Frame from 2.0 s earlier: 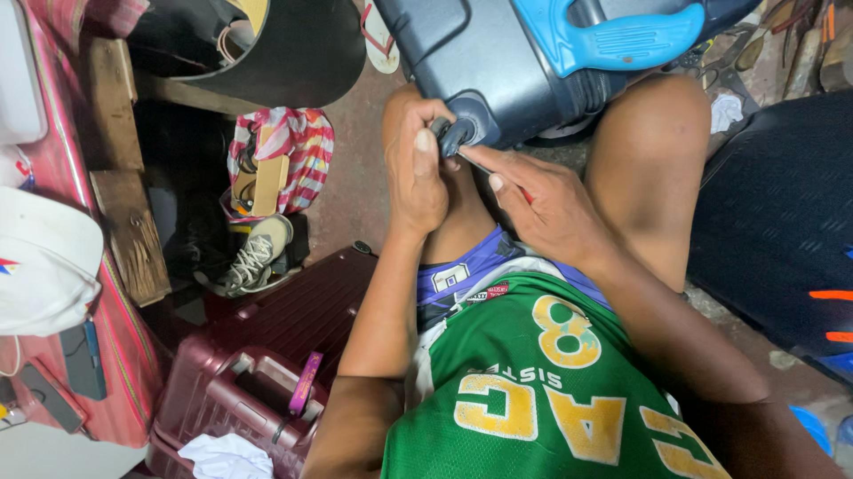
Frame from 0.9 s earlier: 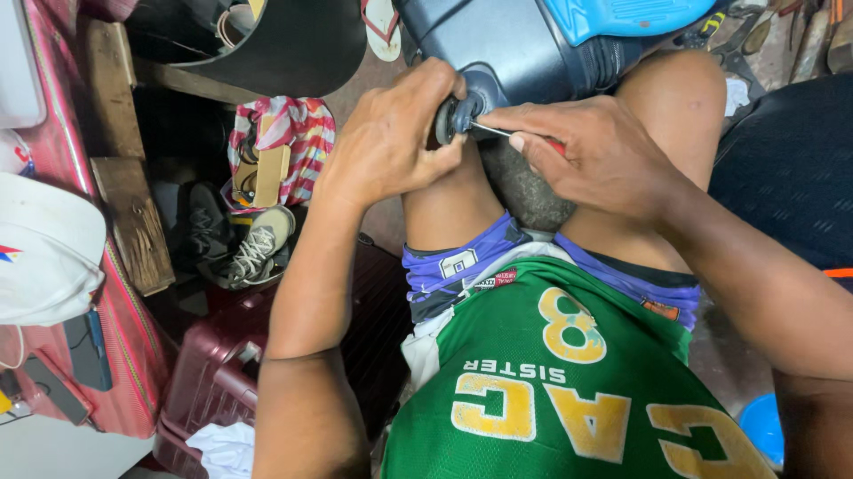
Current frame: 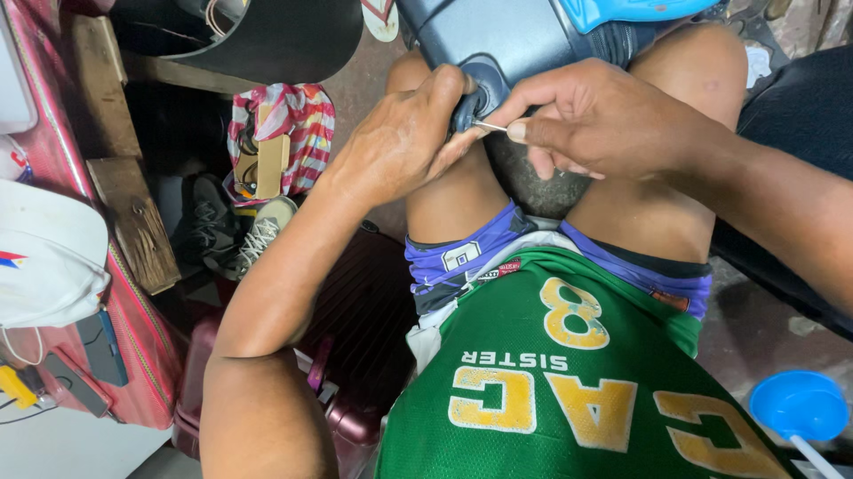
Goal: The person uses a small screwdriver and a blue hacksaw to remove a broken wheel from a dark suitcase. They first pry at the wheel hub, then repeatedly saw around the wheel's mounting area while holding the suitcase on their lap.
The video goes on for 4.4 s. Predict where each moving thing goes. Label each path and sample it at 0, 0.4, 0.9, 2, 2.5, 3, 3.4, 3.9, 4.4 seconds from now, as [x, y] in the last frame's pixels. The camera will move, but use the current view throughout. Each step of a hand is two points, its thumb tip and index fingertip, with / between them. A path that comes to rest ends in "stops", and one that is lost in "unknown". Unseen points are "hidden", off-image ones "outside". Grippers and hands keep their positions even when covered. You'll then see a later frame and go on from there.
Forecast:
dark blue-gray hard-shell suitcase: [513, 37] [513, 43] [516, 45] [526, 46] [526, 45] [527, 47] [526, 54] [529, 60] [531, 54]
small red-handled screwdriver: [513, 130] [535, 134] [494, 158] [521, 171] [524, 173] [513, 155] [498, 146] [532, 169] [509, 123]
detachable black suitcase wheel: [460, 112] [445, 112] [450, 93] [450, 94] [456, 111] [445, 116] [460, 109] [447, 126] [459, 127]
left hand: [481, 132]/[459, 86] [476, 152]/[468, 88] [372, 111]/[407, 83] [438, 110]/[401, 106] [465, 134]/[460, 92] [461, 148]/[459, 94] [453, 112]/[472, 95] [464, 137]/[470, 100] [487, 145]/[467, 92]
right hand: [517, 146]/[480, 142] [520, 142]/[482, 119] [497, 162]/[473, 126] [512, 177]/[504, 135] [515, 171]/[500, 135] [524, 172]/[492, 128] [524, 176]/[499, 127] [519, 169]/[488, 127] [547, 150]/[503, 112]

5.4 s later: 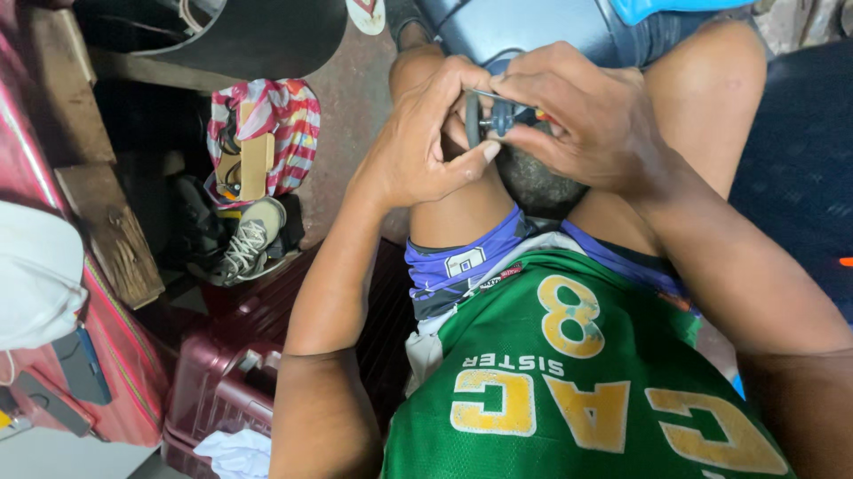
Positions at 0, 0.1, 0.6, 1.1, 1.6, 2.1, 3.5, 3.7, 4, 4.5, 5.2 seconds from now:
dark blue-gray hard-shell suitcase: [553, 27] [551, 24] [564, 18] outside stops
small red-handled screwdriver: [530, 112] [526, 111] [549, 117] [565, 184] [628, 189] [787, 79] [710, 60] [715, 48] [725, 43] [725, 43] hidden
detachable black suitcase wheel: [472, 120] [476, 117] [381, 96] [470, 168] [541, 179] hidden hidden hidden hidden hidden hidden
left hand: [491, 148]/[485, 82] [490, 150]/[485, 87] [340, 100]/[411, 85] [423, 152]/[506, 168] [506, 159]/[567, 184] [427, 157]/[425, 144] unknown
right hand: [495, 136]/[498, 77] [499, 139]/[505, 84] [500, 150]/[528, 101] [513, 208]/[532, 146] [569, 210]/[599, 148] [749, 55]/[790, 40] [707, 53]/[711, 58] [727, 33]/[748, 40] [716, 47]/[718, 53] outside outside

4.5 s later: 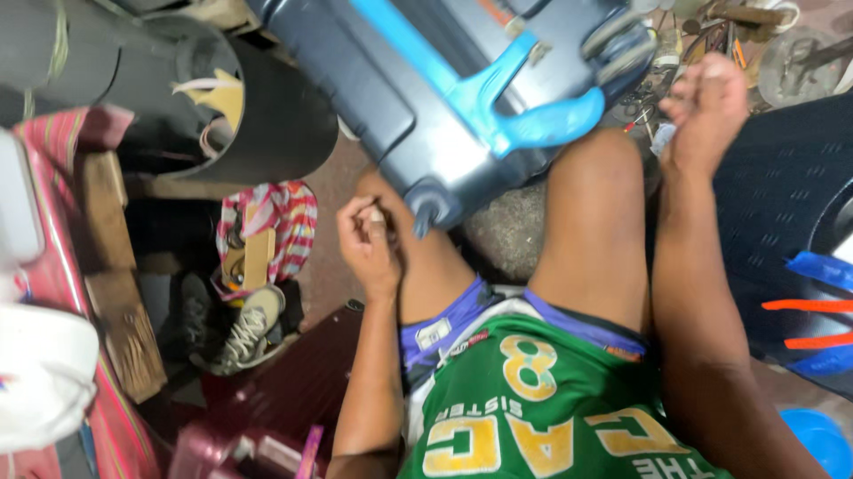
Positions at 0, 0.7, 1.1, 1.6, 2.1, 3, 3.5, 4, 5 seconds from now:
dark blue-gray hard-shell suitcase: [446, 87] [446, 87] [445, 120] [438, 132] [434, 137] [437, 113] [431, 137] [437, 96] [453, 44]
left hand: [374, 214]/[370, 202] [394, 230]/[382, 211] [399, 224]/[386, 206] [395, 224]/[382, 209] [371, 225]/[353, 198] [426, 206]/[349, 163] [362, 194]/[317, 158] [365, 177]/[330, 139] [531, 13]/outside
right hand: [714, 65]/[707, 59] [613, 106]/[608, 103] [608, 108]/[604, 105] [612, 104]/[606, 100] [610, 100]/[606, 96] [614, 57]/[598, 29] [596, 108]/[563, 99] unknown

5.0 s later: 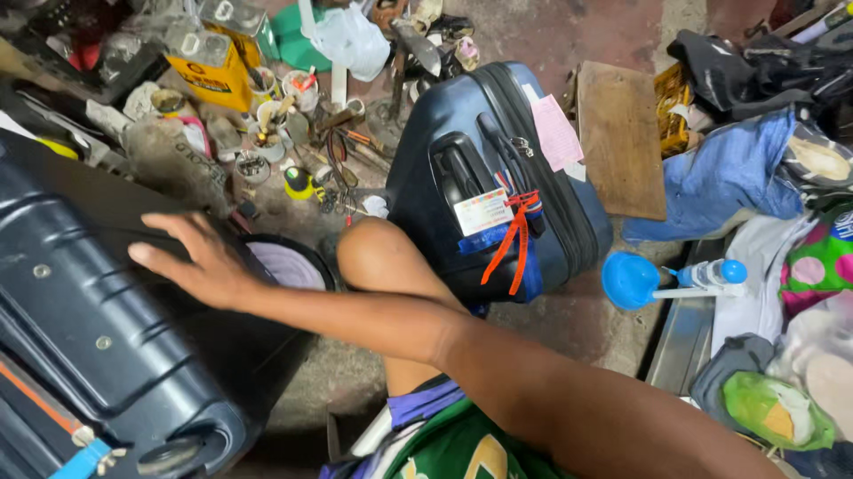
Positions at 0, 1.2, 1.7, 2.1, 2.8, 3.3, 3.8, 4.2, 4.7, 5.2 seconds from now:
dark blue-gray hard-shell suitcase: [113, 333] [142, 357] [175, 349] [120, 414] [112, 433] [105, 473] outside [148, 467] [150, 457] outside
blue hacksaw: [73, 459] [73, 459] [73, 459] [59, 446] [79, 454] outside [273, 350] [326, 280] [292, 396] [274, 440]
left hand: [158, 264]/[129, 228] outside outside outside outside outside [261, 474]/[204, 456] [321, 404]/[258, 405] [307, 403]/[239, 408] [284, 421]/[223, 435]

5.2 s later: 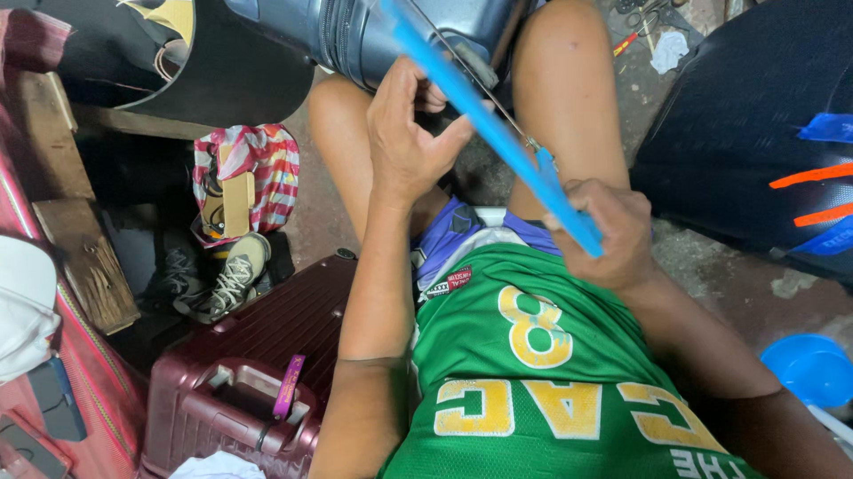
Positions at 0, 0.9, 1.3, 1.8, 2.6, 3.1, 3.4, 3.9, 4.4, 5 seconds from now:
dark blue-gray hard-shell suitcase: [373, 33] [364, 19] [360, 28] [367, 35] outside outside outside outside [366, 15] [362, 11]
blue hacksaw: [473, 109] [484, 106] [456, 86] [484, 76] [415, 27] [458, 58] [526, 115] [545, 108] [534, 115] [562, 139]
left hand: [485, 108]/[445, 62] [461, 90]/[425, 74] [462, 98]/[428, 74] [460, 77]/[427, 68] [471, 60]/[437, 56] [460, 54]/[446, 45] [477, 63]/[461, 53] [464, 51]/[448, 45] [442, 41]/[427, 35] [442, 24]/[428, 17]
right hand: [551, 211]/[570, 211] [564, 224]/[575, 233] [533, 197]/[549, 207] [534, 186]/[541, 205] [506, 155]/[514, 160] [535, 187]/[533, 199] [585, 276]/[581, 266] [601, 281]/[593, 281] [593, 276]/[584, 282] [605, 289]/[594, 285]

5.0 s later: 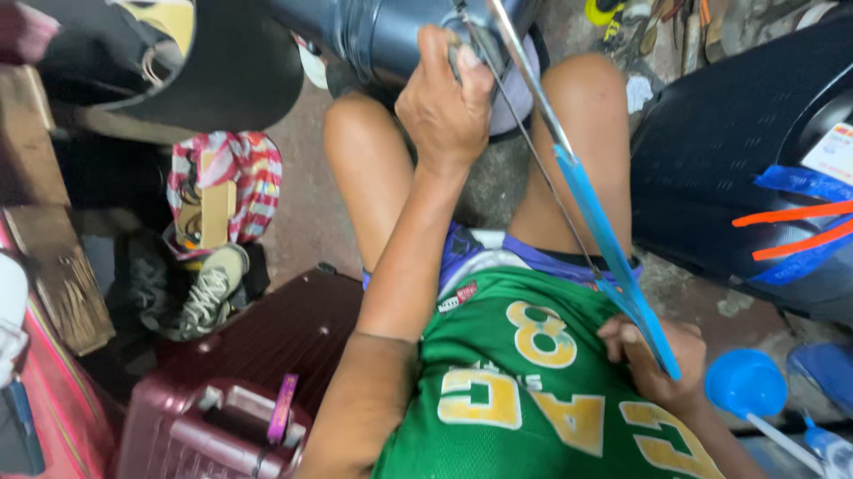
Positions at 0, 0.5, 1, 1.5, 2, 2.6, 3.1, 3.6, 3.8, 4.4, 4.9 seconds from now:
dark blue-gray hard-shell suitcase: [393, 37] [389, 43] [406, 50] [389, 41] [407, 53] [397, 45] [390, 33] [413, 30] [408, 28] outside outside
blue hacksaw: [562, 166] [523, 84] [539, 72] [556, 139] [597, 185] [583, 157] [552, 143] [563, 100] [600, 150] [565, 156] [570, 135]
left hand: [470, 55]/[453, 48] [473, 62]/[451, 54] [480, 62]/[459, 54] [485, 55]/[463, 46] [488, 57]/[465, 41] [485, 59]/[463, 50] [481, 47]/[462, 37] [505, 48]/[477, 33] [504, 50]/[480, 26] [498, 55]/[476, 48] [509, 58]/[489, 49]
right hand: [610, 306]/[599, 303] [555, 198]/[541, 212] [545, 162]/[530, 176] [601, 263]/[585, 269] [623, 317]/[604, 318] [611, 303]/[594, 301] [595, 300]/[579, 290] [580, 227]/[564, 234] [619, 291]/[599, 297] [606, 290]/[586, 287] [608, 288]/[591, 286]

